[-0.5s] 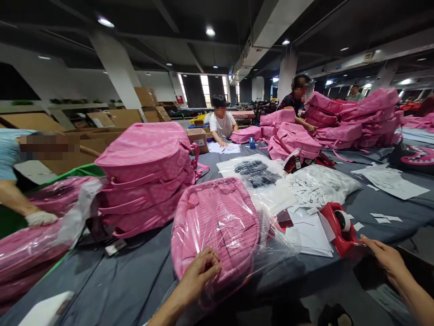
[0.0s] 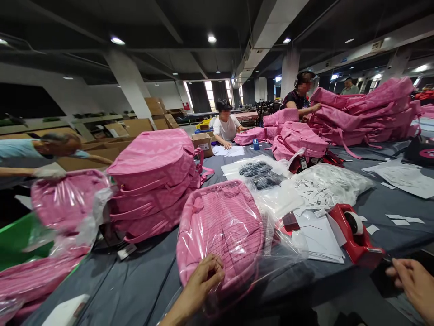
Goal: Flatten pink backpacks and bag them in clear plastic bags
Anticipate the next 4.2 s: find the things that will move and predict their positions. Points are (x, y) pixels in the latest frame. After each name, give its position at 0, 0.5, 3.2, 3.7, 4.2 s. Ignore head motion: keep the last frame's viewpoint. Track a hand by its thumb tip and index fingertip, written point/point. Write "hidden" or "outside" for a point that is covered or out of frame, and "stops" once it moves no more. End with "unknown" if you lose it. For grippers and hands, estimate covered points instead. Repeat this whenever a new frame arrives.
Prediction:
strip of clear tape: (387, 260) (274, 237) hidden hidden hidden
left hand: (225, 271)/(216, 283) (225, 275)/(217, 282) (196, 283)/(192, 293) (194, 286)/(193, 289) (199, 286)/(194, 288)
right hand: (390, 256)/(392, 262) (278, 264)/(290, 267) (375, 244)/(379, 251) unknown

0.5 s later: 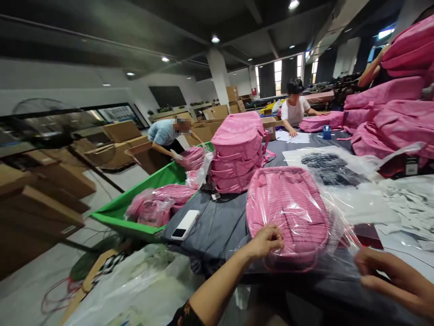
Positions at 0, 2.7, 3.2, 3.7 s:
left hand: (285, 246)/(278, 247) (262, 238)/(257, 242) stops
right hand: (355, 269)/(369, 282) outside unknown

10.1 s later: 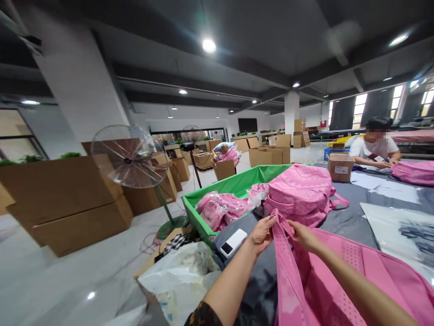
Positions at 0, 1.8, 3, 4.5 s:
pink backpack: (342, 285) (346, 297) (353, 312) outside
left hand: (279, 214)/(279, 218) outside outside (369, 291)/(357, 262)
right hand: (288, 236)/(282, 225) outside (366, 262)/(368, 248) (366, 275)/(362, 272)

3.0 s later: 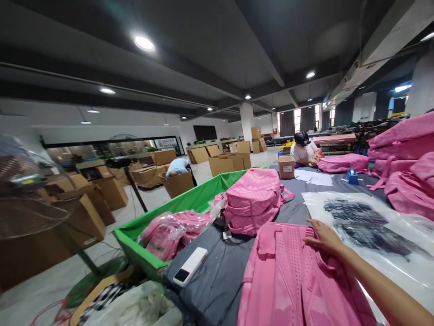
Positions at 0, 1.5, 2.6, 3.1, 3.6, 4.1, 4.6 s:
pink backpack: (298, 281) (304, 287) (301, 267) (298, 261) (304, 281) (309, 293) (310, 302)
left hand: (289, 302)/(288, 298) (306, 259)/(298, 239) (312, 260)/(301, 237) unknown
right hand: (302, 237)/(304, 226) (305, 247)/(303, 246) (310, 235)/(304, 230) (262, 232)/(265, 229) (288, 259)/(284, 251) (298, 270)/(292, 262) outside

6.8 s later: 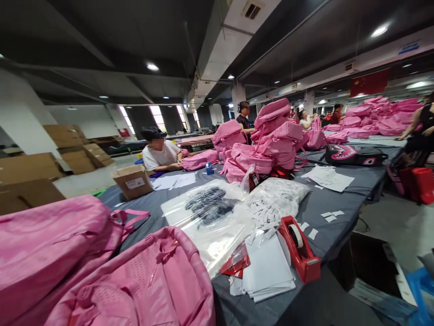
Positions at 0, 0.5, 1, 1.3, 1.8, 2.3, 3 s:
pink backpack: (142, 288) (142, 288) outside (131, 325) (148, 309) (136, 324) outside
clear plastic bag: hidden hidden hidden hidden (211, 211) (197, 217) (163, 291)

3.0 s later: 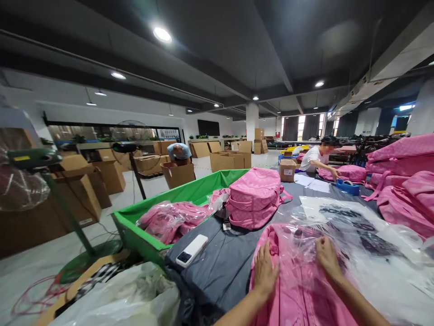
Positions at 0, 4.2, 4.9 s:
pink backpack: (292, 276) (305, 256) (305, 256)
clear plastic bag: (315, 267) (308, 288) (304, 292)
left hand: (280, 266)/(274, 247) outside outside
right hand: (316, 236)/(312, 244) outside outside

